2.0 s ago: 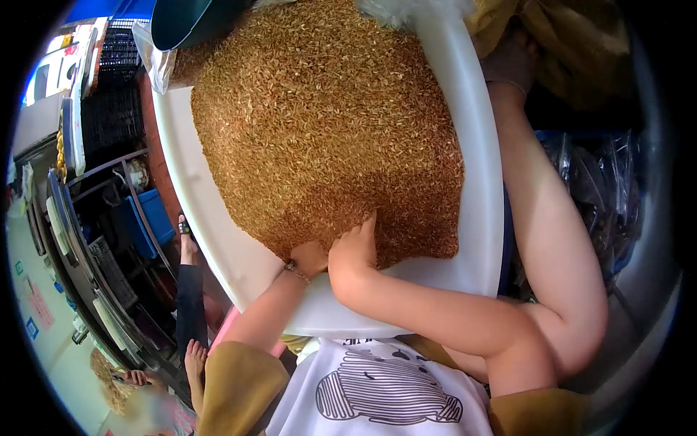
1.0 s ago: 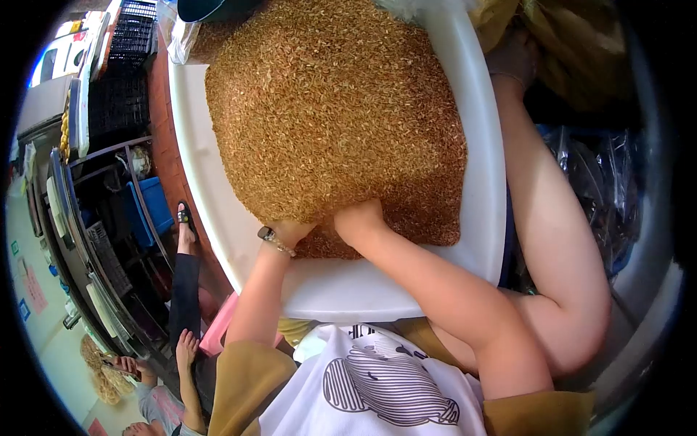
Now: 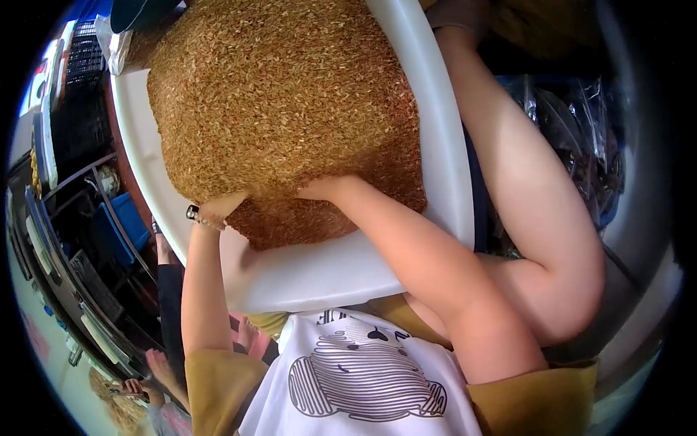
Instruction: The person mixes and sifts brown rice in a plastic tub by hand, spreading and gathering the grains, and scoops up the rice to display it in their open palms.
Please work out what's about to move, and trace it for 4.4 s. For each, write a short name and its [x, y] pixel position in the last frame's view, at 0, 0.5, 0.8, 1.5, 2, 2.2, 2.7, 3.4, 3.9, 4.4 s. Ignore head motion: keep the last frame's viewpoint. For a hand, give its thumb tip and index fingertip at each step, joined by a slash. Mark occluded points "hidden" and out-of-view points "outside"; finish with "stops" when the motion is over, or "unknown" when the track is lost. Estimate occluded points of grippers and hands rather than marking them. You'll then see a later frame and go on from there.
brown rice: [285, 114] [285, 125] [281, 130] [285, 127] [283, 125] [283, 121] [235, 167] [268, 141] [290, 127] [269, 132]
left hand: [249, 183]/[246, 165] [203, 146]/[225, 132] unknown
right hand: [287, 187]/[286, 172] [278, 178]/[269, 155] [281, 178]/[270, 157] [288, 189]/[293, 172] [297, 191]/[318, 167] [304, 184]/[326, 162] [226, 69]/[212, 87] [359, 161]/[375, 144] [369, 150]/[380, 144] [336, 171]/[323, 189]

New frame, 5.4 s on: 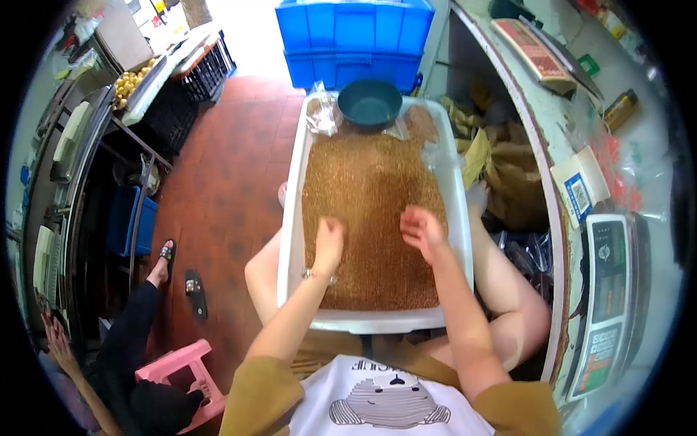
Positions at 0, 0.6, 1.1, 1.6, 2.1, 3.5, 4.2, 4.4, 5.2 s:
left hand: [340, 225]/[336, 219] [360, 265]/[352, 265] [354, 263]/[345, 258] [353, 278]/[346, 269] [335, 285]/[329, 278] [341, 198]/[363, 188] [358, 189]/[352, 169] [362, 182]/[360, 166] [357, 249]/[355, 249]
right hand: [415, 212]/[406, 209] [403, 264]/[410, 260] [413, 267]/[420, 260] [393, 292]/[394, 287] [421, 282]/[426, 278] [405, 194]/[383, 188] [373, 182]/[372, 172] [365, 178]/[366, 171] [387, 244]/[384, 248]

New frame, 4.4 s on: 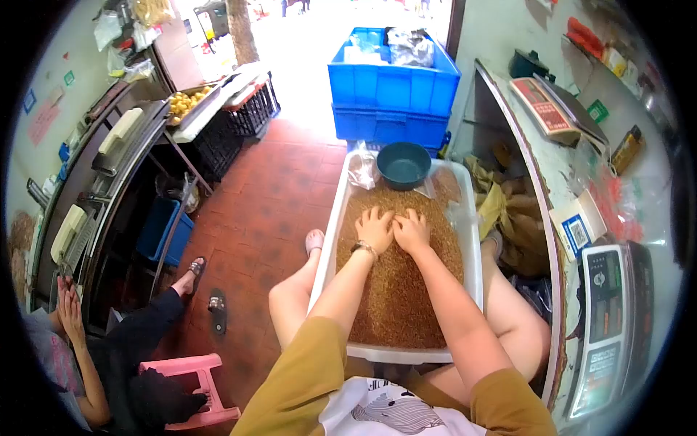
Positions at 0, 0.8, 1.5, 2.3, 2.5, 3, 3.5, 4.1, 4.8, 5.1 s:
left hand: [392, 225]/[391, 212] [382, 283]/[380, 284] [375, 270]/[376, 269] [360, 281]/[352, 281] [374, 290]/[358, 277] [375, 281]/[374, 280] [357, 240]/[366, 238] [369, 298]/[356, 281] [371, 282]/[380, 286] [375, 239]/[374, 240]
right hand: [395, 222]/[396, 216] [409, 282]/[406, 287] [415, 275]/[404, 273] [425, 275]/[426, 278] [419, 292]/[429, 279] [405, 284]/[394, 281] [439, 247]/[433, 245] [428, 297]/[440, 296] [397, 285]/[386, 286] [431, 234]/[421, 228]

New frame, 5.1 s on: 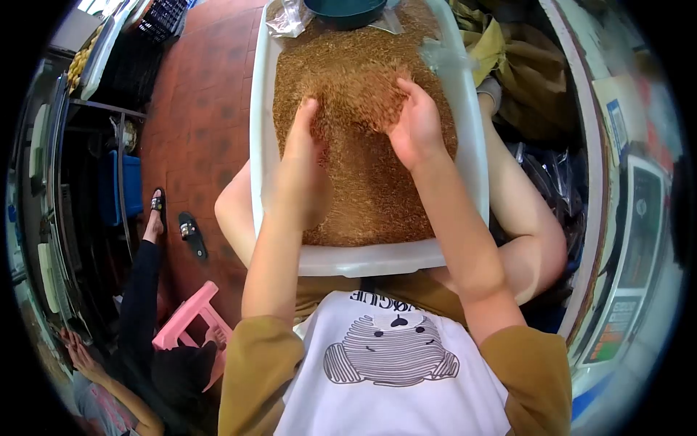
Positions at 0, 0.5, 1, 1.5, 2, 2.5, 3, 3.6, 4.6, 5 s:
brown rice: [362, 129] [365, 135] [362, 137] [365, 136] [366, 140] [365, 139] [361, 136] [365, 134] [362, 139] [363, 146]
left hand: [316, 107]/[318, 106] [344, 194]/[332, 192] [319, 98]/[337, 94] [342, 198]/[331, 192] [318, 109]/[347, 102] [351, 184]/[346, 188] [311, 80]/[339, 76] [344, 170]/[350, 173] [327, 205]/[318, 200] [318, 194]/[308, 199]
right hand: [406, 86]/[388, 78] [387, 179]/[406, 167] [390, 83]/[369, 79] [390, 182]/[401, 175] [397, 99]/[376, 96] [388, 184]/[393, 185] [391, 69]/[367, 65] [376, 167]/[374, 170] [379, 182]/[380, 185] [395, 184]/[401, 184]

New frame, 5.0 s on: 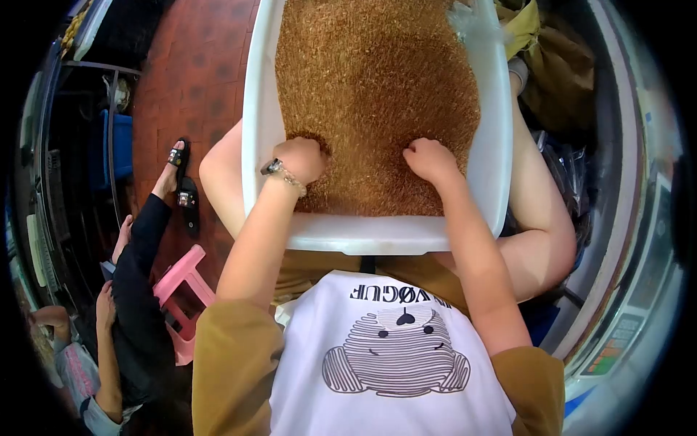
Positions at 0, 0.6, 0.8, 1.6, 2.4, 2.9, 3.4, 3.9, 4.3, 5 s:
brown rice: [376, 107] [375, 116] [375, 116] [375, 127] [378, 114] [378, 104] stops
left hand: [320, 156]/[308, 160] [323, 156]/[308, 160] [325, 156]/[308, 160] [327, 174]/[314, 175] [342, 151]/[334, 149] [352, 155]/[348, 162] [345, 92]/[348, 97] [332, 1]/[335, 16] [322, 161]/[307, 166] [349, 165]/[349, 172]
right hand: [409, 152]/[414, 153] [403, 165]/[405, 166] [402, 166]/[405, 166] [396, 177]/[402, 173] [390, 174]/[394, 174] [372, 173]/[364, 180] [382, 106]/[374, 112] [414, 10]/[408, 4] [448, 173]/[449, 182] [396, 168]/[385, 174]

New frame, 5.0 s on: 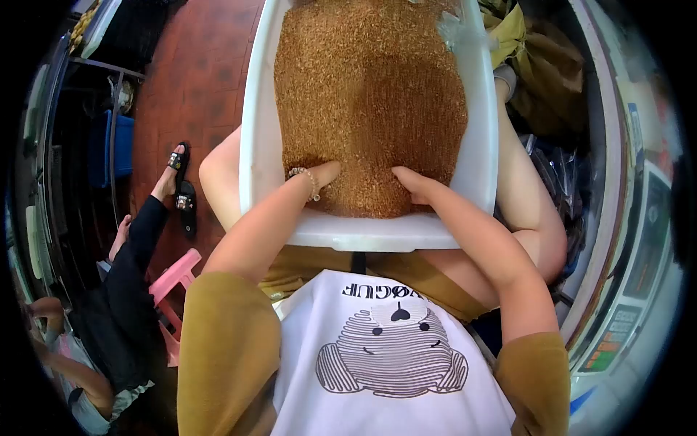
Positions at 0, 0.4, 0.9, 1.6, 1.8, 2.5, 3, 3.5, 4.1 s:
left hand: [342, 167]/[342, 176] [344, 166]/[342, 171] [347, 172]/[352, 185] [335, 34]/[351, 40] outside/[353, 2] [342, 186]/[328, 180] [333, 178]/[325, 170] stops
right hand: [387, 172]/[376, 179] [385, 170]/[372, 179] [384, 172]/[371, 184] [409, 38]/[389, 37] outside [414, 195]/[410, 178] outside outside [485, 383]/[447, 400]

